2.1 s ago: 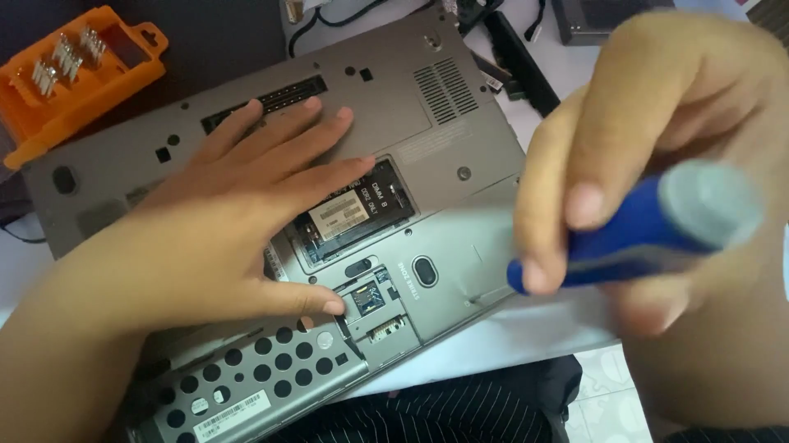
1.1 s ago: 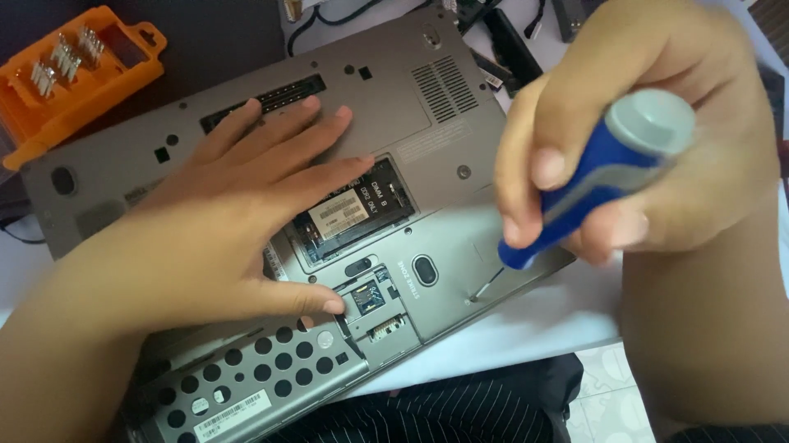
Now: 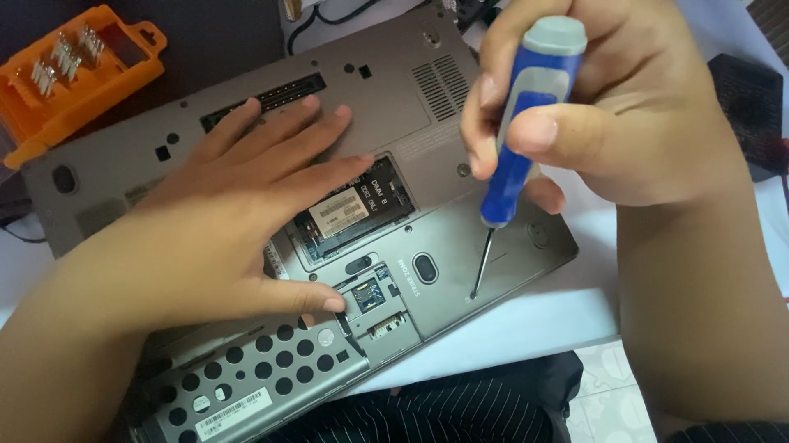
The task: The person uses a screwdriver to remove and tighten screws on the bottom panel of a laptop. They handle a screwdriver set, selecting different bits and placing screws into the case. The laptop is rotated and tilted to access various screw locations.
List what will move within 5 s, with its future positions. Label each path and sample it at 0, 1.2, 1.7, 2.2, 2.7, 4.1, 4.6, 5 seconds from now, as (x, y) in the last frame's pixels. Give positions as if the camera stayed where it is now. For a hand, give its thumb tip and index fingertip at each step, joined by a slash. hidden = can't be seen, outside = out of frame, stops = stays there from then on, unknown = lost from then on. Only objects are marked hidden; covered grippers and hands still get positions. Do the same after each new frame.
blue and grey screwdriver: (515, 166) (541, 223) (636, 293) (470, 158) (490, 134) (517, 60) (508, 64) (500, 67)
orange bit case with clear lid: (64, 81) (64, 81) (64, 81) (64, 81) (64, 81) (64, 81) outside outside
left hand: (338, 318)/(371, 153) (338, 322)/(366, 159) (337, 319)/(366, 155) (340, 319)/(368, 156) (339, 318)/(367, 154) outside outside (25, 145)/outside
right hand: (512, 133)/(491, 93) (571, 326)/(511, 187) (634, 304)/(537, 271) (453, 71)/(441, 102) (497, 25)/(465, 60) (580, 20)/outside unknown

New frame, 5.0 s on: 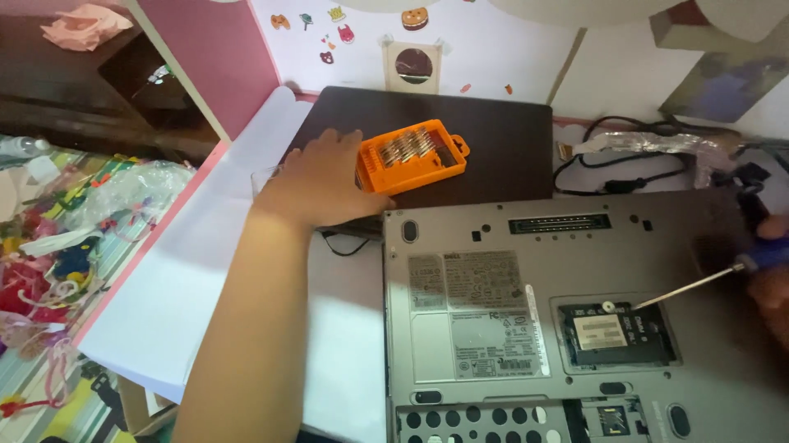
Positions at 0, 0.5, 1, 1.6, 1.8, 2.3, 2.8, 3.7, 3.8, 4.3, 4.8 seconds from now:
blue and grey screwdriver: (768, 254) (761, 257) outside outside outside outside (775, 352) (768, 396) (768, 396) (757, 349) (743, 349)
orange bit case with clear lid: (385, 166) (385, 153) (470, 227) (517, 323) (518, 328) (515, 323) (515, 324) (524, 326) (526, 326) (531, 332) (537, 337)
left hand: (395, 204)/(364, 166) (419, 183)/(372, 145) (513, 301)/(487, 185) (556, 393)/(563, 256) (565, 387)/(569, 254) (564, 391)/(571, 253) (567, 386)/(573, 254) (581, 367)/(593, 251) (592, 381)/(596, 250) (602, 378)/(581, 256) (582, 381)/(585, 262)

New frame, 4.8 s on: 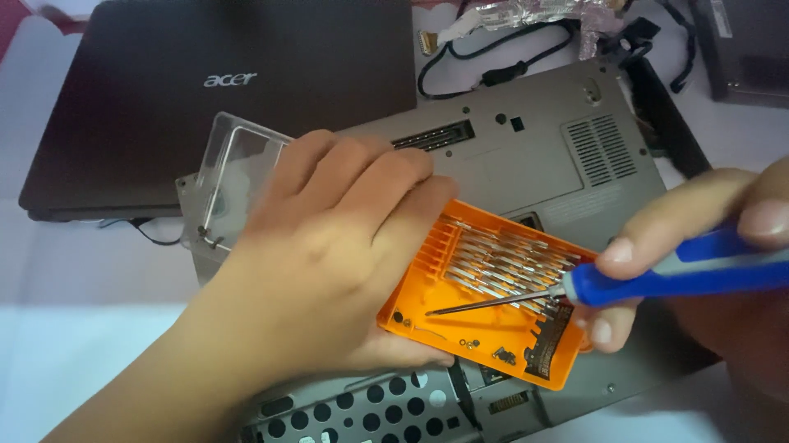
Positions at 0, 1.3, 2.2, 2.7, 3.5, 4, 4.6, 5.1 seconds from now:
blue and grey screwdriver: (635, 281) (665, 301) (676, 299) (731, 207) (742, 136) (707, 156) (735, 148) (717, 170)
orange bit case with clear lid: (434, 278) (436, 279) (438, 278) (438, 279) (173, 35) (179, 87) (162, 92) (162, 92)
small silver screw: hidden hidden (501, 354) (534, 341) (581, 287) (563, 297) (556, 298) (493, 306)
left hand: (463, 342)/(437, 192) (482, 327)/(453, 185) (475, 330)/(452, 181) (463, 353)/(449, 187) (229, 122)/outside (233, 124)/(155, 69) (212, 60)/outside (514, 349)/(523, 277)
right hand: outside/(735, 231) (771, 219)/(697, 270) outside/(750, 233) outside outside/(772, 55) outside/(747, 70) outside/(788, 48) outside

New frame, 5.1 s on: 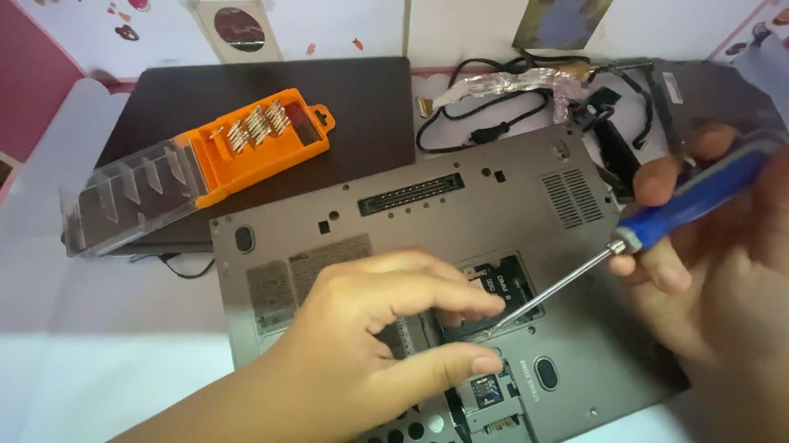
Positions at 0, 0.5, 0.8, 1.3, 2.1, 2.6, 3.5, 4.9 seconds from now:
blue and grey screwdriver: (656, 223) (643, 231) (644, 242) (647, 243) (647, 252) (648, 266) (640, 277) (731, 303)
small silver screw: (485, 337) (469, 320) (468, 316) (469, 316) (468, 319) (465, 318) hidden (552, 322)
left hand: (496, 363)/(502, 306) (477, 330)/(467, 333) (465, 321)/(462, 325) (466, 323)/(463, 326) (469, 326)/(462, 327) (463, 323)/(460, 327) (476, 341)/(465, 326) (476, 361)/(474, 307)
right hand: (774, 168)/(698, 151) (784, 177)/(694, 165) (778, 206)/(693, 178) outside/(721, 175) (780, 211)/(705, 186) (787, 229)/(715, 203) (774, 268)/(707, 216) (769, 309)/(746, 250)

